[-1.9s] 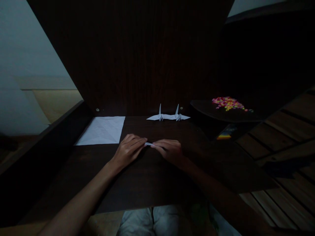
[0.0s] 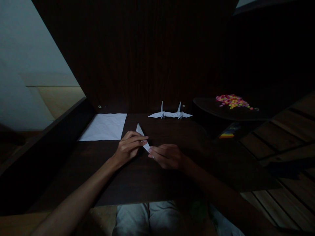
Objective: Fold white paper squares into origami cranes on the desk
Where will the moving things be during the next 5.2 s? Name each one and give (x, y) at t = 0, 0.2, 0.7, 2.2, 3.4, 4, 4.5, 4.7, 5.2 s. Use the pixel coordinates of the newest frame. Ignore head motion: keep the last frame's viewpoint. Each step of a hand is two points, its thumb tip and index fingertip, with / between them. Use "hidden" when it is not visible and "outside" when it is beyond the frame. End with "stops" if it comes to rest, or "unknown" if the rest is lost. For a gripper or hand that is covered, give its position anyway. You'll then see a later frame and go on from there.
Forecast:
partly folded white paper crane: (144, 140) (144, 140) (146, 136) (140, 133) (143, 138) (144, 139) (148, 143) (149, 146) (150, 151)
left hand: (143, 144)/(149, 143) (143, 145)/(150, 144) (142, 137)/(143, 135) (134, 128)/(133, 129) (141, 132)/(145, 134) (146, 137)/(147, 136) (149, 142)/(149, 151) (149, 142)/(150, 149) (151, 144)/(155, 147)
right hand: (153, 158)/(148, 156) (154, 160)/(149, 159) (155, 141)/(156, 130) (154, 144)/(152, 143) (150, 145)/(151, 148) (152, 140)/(150, 152) (148, 149)/(154, 150) (151, 146)/(154, 151) (153, 144)/(155, 148)

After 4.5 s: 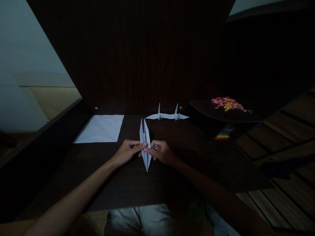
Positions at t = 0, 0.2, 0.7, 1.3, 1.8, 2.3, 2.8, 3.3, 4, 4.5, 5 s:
partly folded white paper crane: (145, 145) (146, 148) (147, 154) (147, 154) (148, 156) (147, 150) stops
left hand: (146, 145)/(146, 153) (146, 144)/(147, 151) (148, 147)/(152, 150) (149, 149)/(152, 144) (149, 150)/(153, 147) (147, 145)/(144, 144) (149, 147)/(148, 147) (147, 145)/(147, 147) (148, 146)/(148, 146) stops
right hand: (145, 151)/(151, 153) (148, 148)/(151, 153) (150, 146)/(152, 150) (149, 147)/(147, 151) (149, 149)/(151, 152) (150, 145)/(152, 149) (149, 145)/(152, 147) stops

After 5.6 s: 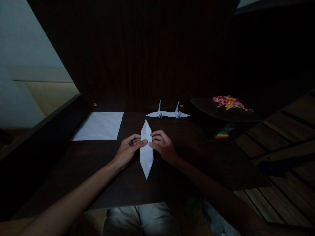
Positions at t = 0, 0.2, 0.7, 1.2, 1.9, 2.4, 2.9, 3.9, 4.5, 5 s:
partly folded white paper crane: (146, 149) (148, 147) (147, 146) (148, 146) (147, 142) (148, 144) (146, 142) (151, 133) stops
left hand: (147, 142)/(146, 139) (146, 140)/(143, 131) (143, 146)/(146, 135) (142, 147)/(147, 134) (142, 145)/(147, 134) (144, 148)/(148, 133) (146, 140)/(142, 133) (147, 146)/(150, 134) (146, 140)/(148, 137) (146, 141)/(139, 133)
right hand: (149, 145)/(152, 137) (150, 143)/(150, 141) (154, 147)/(150, 139) (154, 146)/(151, 138) (154, 142)/(151, 137) (153, 138)/(151, 137) (151, 141)/(153, 137) (155, 143)/(149, 138) (151, 143)/(158, 129) (151, 139)/(155, 129)

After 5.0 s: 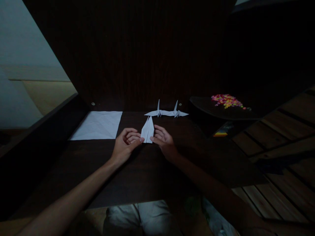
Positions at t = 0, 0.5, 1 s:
left hand: (144, 140)/(137, 132) (145, 141)/(140, 133) (147, 144)/(148, 139)
right hand: (150, 138)/(154, 127) (149, 140)/(151, 135) (148, 143)/(151, 142)

